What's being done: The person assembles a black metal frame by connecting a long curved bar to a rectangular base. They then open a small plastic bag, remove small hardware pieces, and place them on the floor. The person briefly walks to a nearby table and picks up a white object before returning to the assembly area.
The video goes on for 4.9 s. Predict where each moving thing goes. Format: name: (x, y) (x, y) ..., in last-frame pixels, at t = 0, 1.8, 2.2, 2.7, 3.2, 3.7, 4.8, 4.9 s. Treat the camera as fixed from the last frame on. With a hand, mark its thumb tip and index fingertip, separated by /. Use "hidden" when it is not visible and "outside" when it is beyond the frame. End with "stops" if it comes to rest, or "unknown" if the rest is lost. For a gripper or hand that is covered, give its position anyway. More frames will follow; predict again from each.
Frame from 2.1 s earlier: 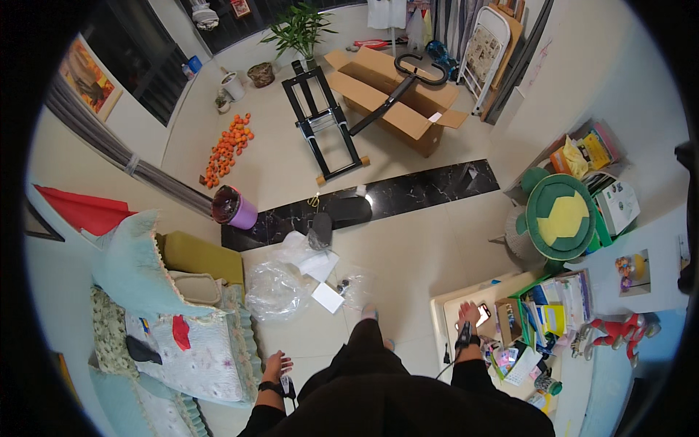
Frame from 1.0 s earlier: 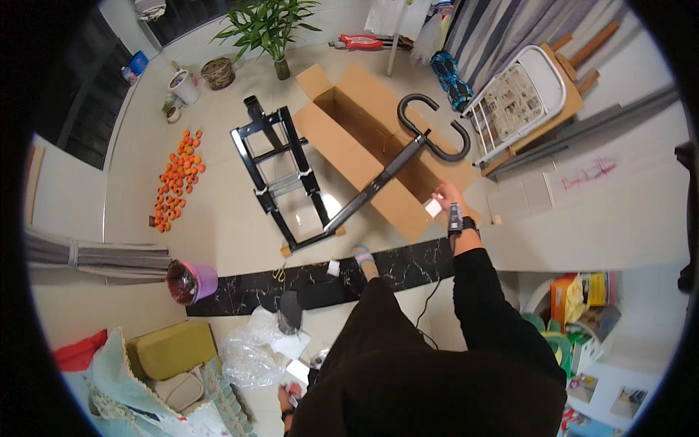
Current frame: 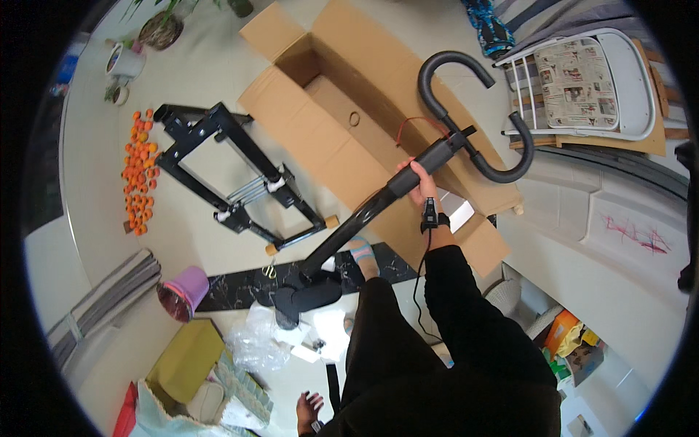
black handlebar post with curved grips: (394, 190) hidden hidden hidden hidden (37, 172) (46, 167) (44, 162)
left hand: (301, 393)/(308, 391) (39, 197)/(51, 189) unknown

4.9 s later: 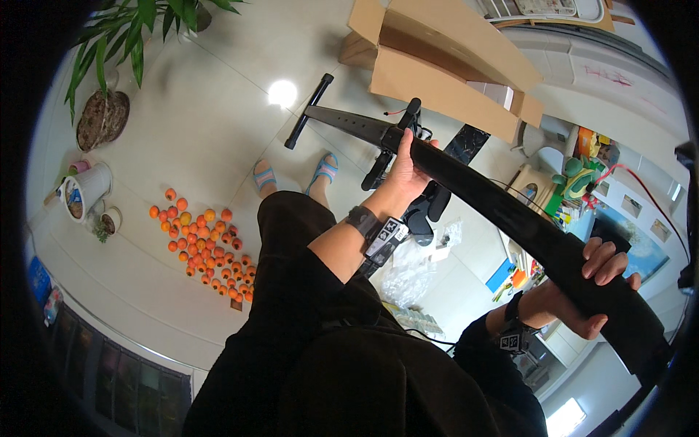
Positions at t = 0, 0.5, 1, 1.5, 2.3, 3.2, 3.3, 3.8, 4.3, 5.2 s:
black handlebar post with curved grips: (537, 238) (538, 219) (544, 243) (538, 280) (528, 287) (519, 287) (518, 288) (512, 287) (517, 284) (533, 250)
left hand: (404, 128)/(424, 141) (410, 128)/(427, 138) (394, 144)/(402, 159) (383, 142)/(366, 137) (364, 132)/(344, 128) (354, 145)/(355, 141) (347, 143)/(346, 139) (348, 144)/(343, 141) (358, 146)/(352, 142) (424, 146)/(425, 155)
right hand: (595, 329)/(631, 281) (617, 303)/(647, 252) (618, 312)/(644, 263) (583, 316)/(600, 287) (553, 311)/(567, 294) (543, 309)/(554, 291) (543, 309)/(554, 290) (542, 309)/(551, 290) (547, 308)/(557, 287) (603, 317)/(624, 279)

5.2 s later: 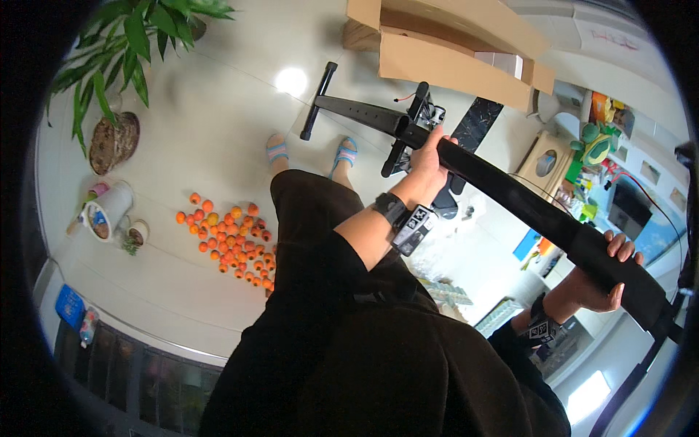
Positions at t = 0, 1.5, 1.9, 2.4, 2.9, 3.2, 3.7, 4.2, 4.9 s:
black handlebar post with curved grips: (552, 223) (557, 210) (560, 203) (559, 205) (557, 203) (554, 203) (555, 202) (548, 195) (549, 202)
left hand: (439, 125)/(441, 134) (425, 116)/(432, 125) (426, 118)/(432, 127) (424, 116)/(428, 125) (429, 117)/(434, 126) (426, 117)/(437, 126) (425, 114)/(433, 124) stops
right hand: (620, 291)/(640, 253) (620, 281)/(640, 235) (616, 261)/(633, 214) (610, 251)/(630, 215) (607, 249)/(631, 212) (604, 245)/(623, 214) (599, 240)/(619, 212) (592, 231)/(612, 203) (587, 227)/(604, 207)

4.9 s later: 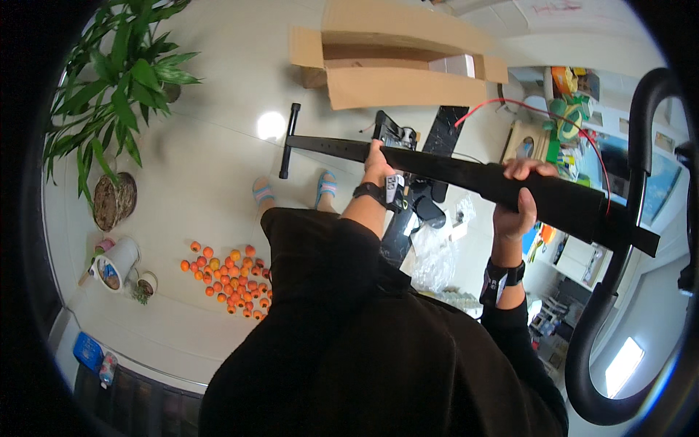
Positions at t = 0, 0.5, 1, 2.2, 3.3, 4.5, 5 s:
black handlebar post with curved grips: (500, 184) (491, 189) (488, 183) (475, 175) (483, 197) stops
left hand: (380, 136)/(388, 142) (376, 137)/(385, 141) (374, 136)/(383, 141) (400, 145)/(419, 153) (225, 156)/(236, 154) (271, 178)/(270, 181) (407, 178)/(401, 183)
right hand: (524, 193)/(541, 168) (521, 195)/(538, 169) (518, 191)/(535, 167) (485, 178)/(502, 156) (476, 221)/(493, 204) (456, 346)/(456, 341) (496, 284)/(495, 283)

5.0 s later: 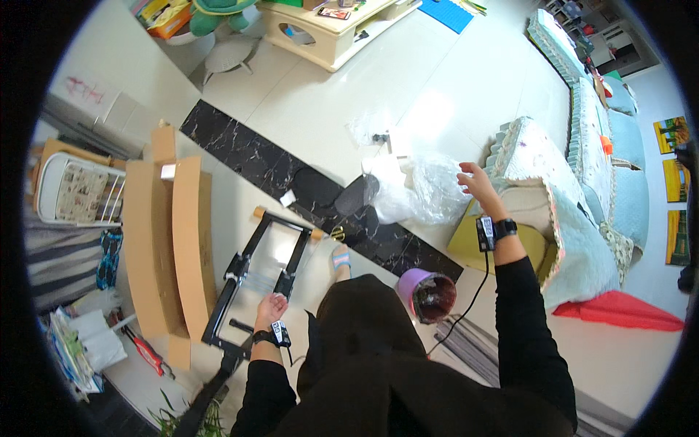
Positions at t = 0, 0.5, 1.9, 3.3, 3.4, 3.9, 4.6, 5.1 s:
small plastic bag of hardware: (380, 138) (380, 138) (351, 208) (329, 261) (328, 259) (331, 244) (349, 250) (344, 319)
left hand: (269, 292)/(276, 295) (298, 267)/(304, 267) (344, 209)/(345, 211) (332, 279)/(333, 281) (331, 277)/(333, 279) (331, 251)/(335, 254) (345, 248)/(348, 254) (343, 319)/(344, 326)
right hand: (457, 175)/(459, 166) (401, 138)/(401, 124) (359, 211)/(352, 197) (360, 159)/(361, 158) (358, 169)/(358, 168) (350, 229)/(347, 227) (354, 254)/(352, 253) (349, 328)/(350, 326)

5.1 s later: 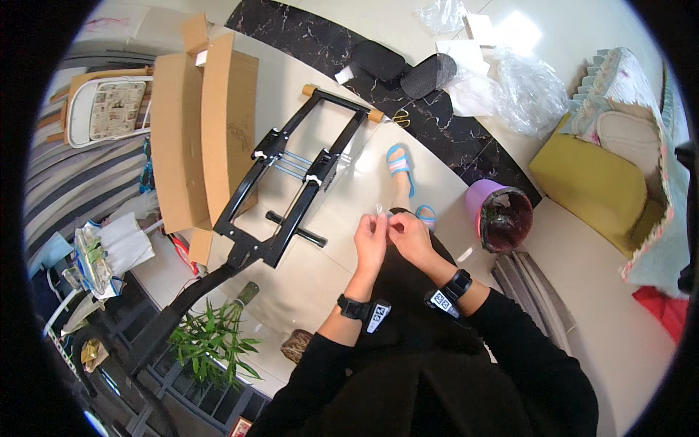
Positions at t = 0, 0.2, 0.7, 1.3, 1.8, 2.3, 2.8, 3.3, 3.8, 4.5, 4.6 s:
small plastic bag of hardware: (384, 215) (376, 244) (297, 317) (299, 365) (289, 386) (240, 365) (228, 361) (225, 362) (216, 349) (178, 308) (171, 304)
left hand: (382, 215)/(382, 226) (367, 248)/(368, 257) (295, 312)/(300, 315) (300, 365)/(305, 363) (289, 385)/(294, 382) (238, 363)/(243, 367) (227, 360)/(231, 361) (225, 365)/(230, 365) (214, 349)/(219, 352) (179, 308)/(182, 313) (170, 303)/(174, 309)
right hand: (387, 228)/(390, 226) (377, 265)/(380, 262) (304, 330)/(305, 328) (298, 369)/(303, 369) (283, 389)/(289, 388) (241, 367)/(246, 368) (228, 362)/(233, 364) (224, 363)/(231, 362) (215, 350)/(222, 352) (178, 310)/(185, 314) (170, 305)/(176, 309)

